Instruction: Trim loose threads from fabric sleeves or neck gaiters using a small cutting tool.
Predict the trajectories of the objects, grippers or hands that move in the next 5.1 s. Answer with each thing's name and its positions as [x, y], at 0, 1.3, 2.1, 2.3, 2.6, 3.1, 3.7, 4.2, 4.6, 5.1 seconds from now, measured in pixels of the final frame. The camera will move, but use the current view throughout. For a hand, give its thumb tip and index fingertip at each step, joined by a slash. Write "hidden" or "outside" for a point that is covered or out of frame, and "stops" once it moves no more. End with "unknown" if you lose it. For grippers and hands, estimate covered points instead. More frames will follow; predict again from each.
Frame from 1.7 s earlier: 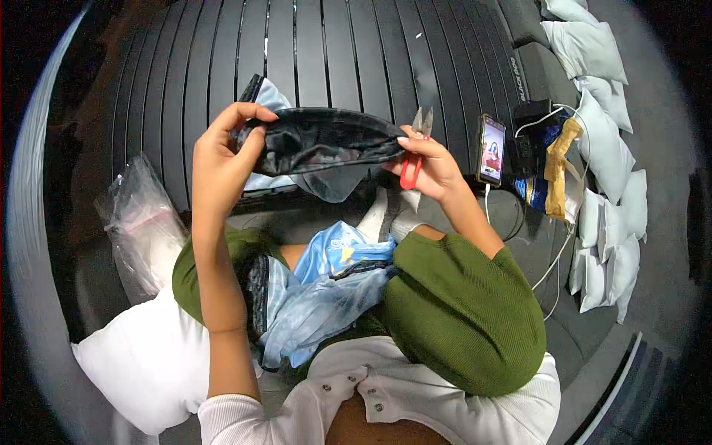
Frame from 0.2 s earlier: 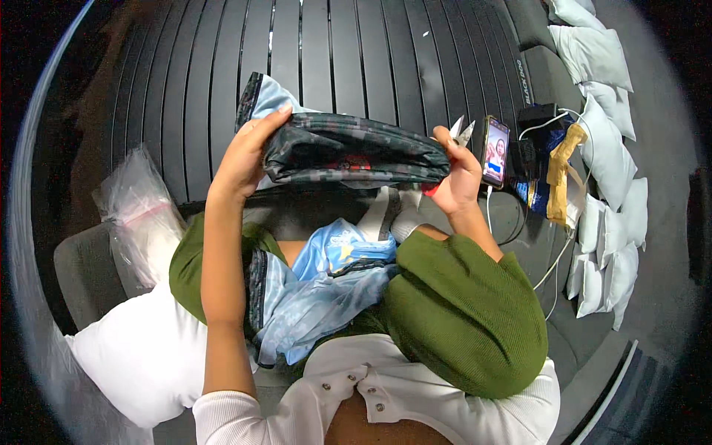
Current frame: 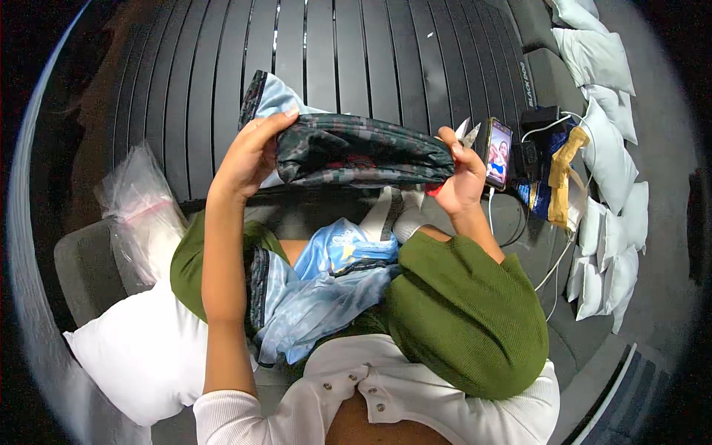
light blue fabric sleeve with dark trim: [350, 145] [310, 140] [322, 104] [319, 113] [319, 96] [311, 98] [333, 85] [333, 95] [330, 93] [340, 86]
red thread snips: [453, 161] hidden [514, 144] [506, 113] [453, 128] [467, 104] [482, 75] [467, 116] [483, 112] [503, 104]
left hand: [291, 111]/[301, 126] [337, 140]/[335, 127] [166, 127]/[181, 108] [157, 105]/[171, 96] [225, 110]/[223, 102] [250, 140]/[256, 128] [245, 101]/[233, 75] [248, 131]/[246, 101] [250, 146]/[234, 93] [229, 144]/[231, 110]
right hand: [458, 146]/[456, 151] [403, 157]/[423, 162] [506, 117]/[513, 124] [507, 90]/[497, 86] [440, 96]/[441, 106] [406, 150]/[425, 146] [469, 44]/[474, 57] [448, 123]/[466, 120] [469, 88]/[485, 96] [488, 72]/[498, 79]

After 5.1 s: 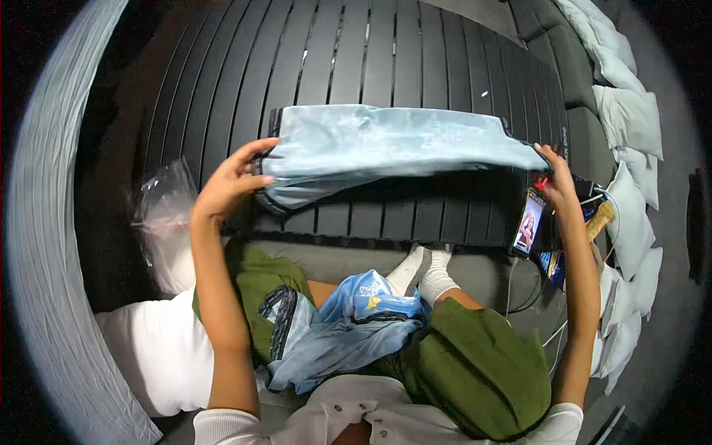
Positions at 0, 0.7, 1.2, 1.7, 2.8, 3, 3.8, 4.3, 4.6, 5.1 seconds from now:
light blue fabric sleeve with dark trim: [395, 142] [388, 158] [394, 153] [399, 152] [395, 154] [402, 152] [399, 160] stops
red thread snips: [544, 178] [506, 142] [393, 210] [387, 236] [402, 198] [393, 194] [381, 230] [386, 238] [422, 219] [457, 220]
left hand: [274, 184]/[279, 146] [291, 172]/[286, 136] [275, 163]/[290, 162] [323, 177]/[324, 173] [356, 212]/[357, 189] [358, 219]/[358, 197] [348, 217]/[344, 191] [346, 214]/[342, 187] [339, 209]/[334, 185] [327, 194]/[326, 170]
right hand: [536, 142]/[544, 151] [498, 143]/[506, 144] [402, 212]/[397, 197] [385, 241]/[381, 226] [390, 197]/[389, 183] [377, 202]/[379, 191] [377, 235]/[380, 233] [384, 248]/[391, 236] [423, 226]/[425, 209] [459, 225]/[459, 208]

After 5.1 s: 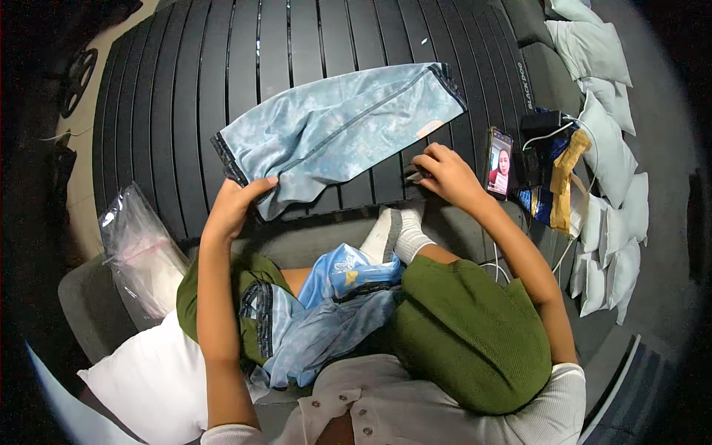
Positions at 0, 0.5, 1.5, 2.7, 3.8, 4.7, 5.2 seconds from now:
light blue fabric sleeve with dark trim: [337, 128] [337, 129] [336, 103] [358, 151] [321, 124] [328, 122] [328, 123]
left hand: [274, 179]/[270, 156] [265, 196]/[260, 161] [205, 144]/[213, 140] [206, 147]/[221, 131] [198, 134]/[206, 129] [194, 132]/[212, 133] [230, 185]/[211, 194]
right hand: [424, 180]/[419, 162] [448, 106]/[457, 88] [469, 61]/[464, 58] [496, 82]/[492, 79] [431, 62]/[436, 51] [457, 88]/[440, 94] [446, 119]/[435, 114]

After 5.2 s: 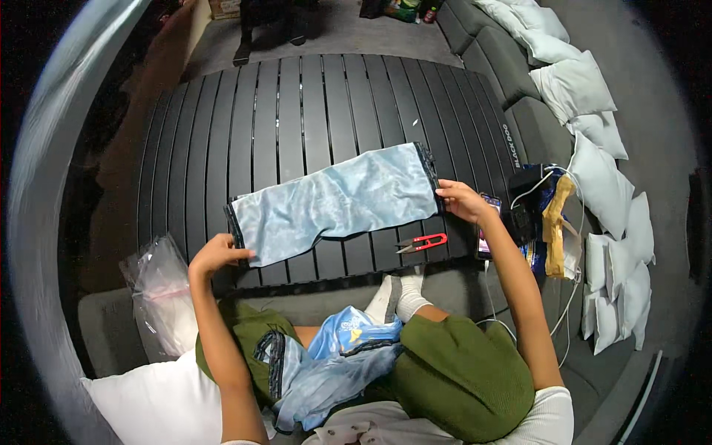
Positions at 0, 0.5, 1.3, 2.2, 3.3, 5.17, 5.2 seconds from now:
light blue fabric sleeve with dark trim: [336, 201] [320, 228] [332, 225] [334, 222] [330, 206] [344, 250] [342, 251]
left hand: [252, 249]/[236, 254] [192, 213]/[197, 210] [218, 216]/[220, 217] [244, 218]/[243, 222] [231, 221]/[219, 202] [339, 251]/[336, 248] [339, 251]/[336, 248]
right hand: [438, 191]/[429, 187] [443, 165]/[434, 162] [453, 173]/[448, 172] [440, 176]/[431, 178] [426, 180]/[421, 179] [385, 208]/[382, 197] [400, 196]/[400, 188]

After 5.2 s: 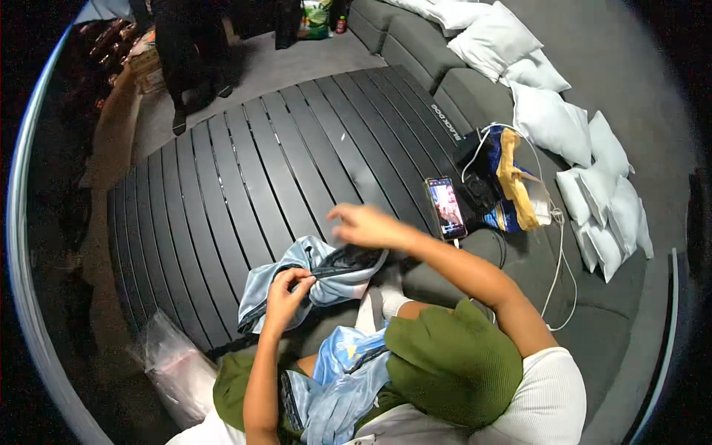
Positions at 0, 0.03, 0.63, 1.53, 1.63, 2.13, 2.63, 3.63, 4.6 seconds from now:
light blue fabric sleeve with dark trim: [315, 278] [314, 279] [314, 275] [297, 277] [297, 278] [301, 279] [300, 282] [285, 252] [280, 246]
left hand: [310, 280]/[307, 278] [311, 281]/[308, 279] [311, 281]/[305, 277] [303, 285]/[311, 282] [306, 289]/[312, 284] [304, 292]/[305, 287] [280, 266]/[279, 266] [188, 276]/[193, 281] [192, 285]/[187, 287]
right hand: [338, 228]/[333, 219] [348, 212]/[348, 205] [424, 129]/[432, 154] [324, 260]/[323, 262] [324, 255]/[323, 259] [324, 231]/[319, 228] [359, 257]/[349, 250] [362, 170]/[365, 159] [367, 172]/[359, 165]

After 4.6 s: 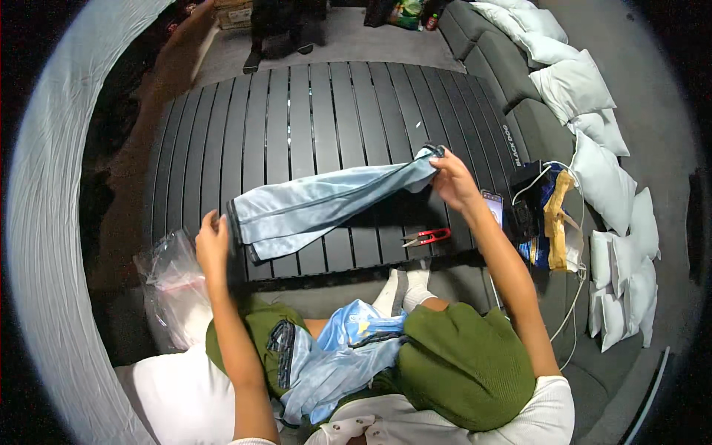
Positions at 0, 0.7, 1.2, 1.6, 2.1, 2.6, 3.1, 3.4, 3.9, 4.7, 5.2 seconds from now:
light blue fabric sleeve with dark trim: [328, 204] [328, 215] [325, 229] [318, 240] [307, 234] [313, 235] [292, 232] stops
red thread snips: [427, 237] [427, 237] [427, 237] [427, 237] [423, 233] [426, 205] [352, 238] stops
left hand: [221, 216]/[215, 216] [356, 259]/[356, 236] [361, 248]/[362, 240] [363, 265]/[365, 258] [337, 247]/[345, 254] [322, 231]/[321, 221] [335, 241]/[335, 233] stops
right hand: [433, 160]/[428, 152] [366, 258]/[358, 249] [377, 231]/[375, 221] [374, 221]/[371, 213] [424, 239]/[431, 221] [421, 206]/[427, 207] [356, 255]/[369, 240] [350, 253]/[364, 238] [348, 251]/[366, 238] stops

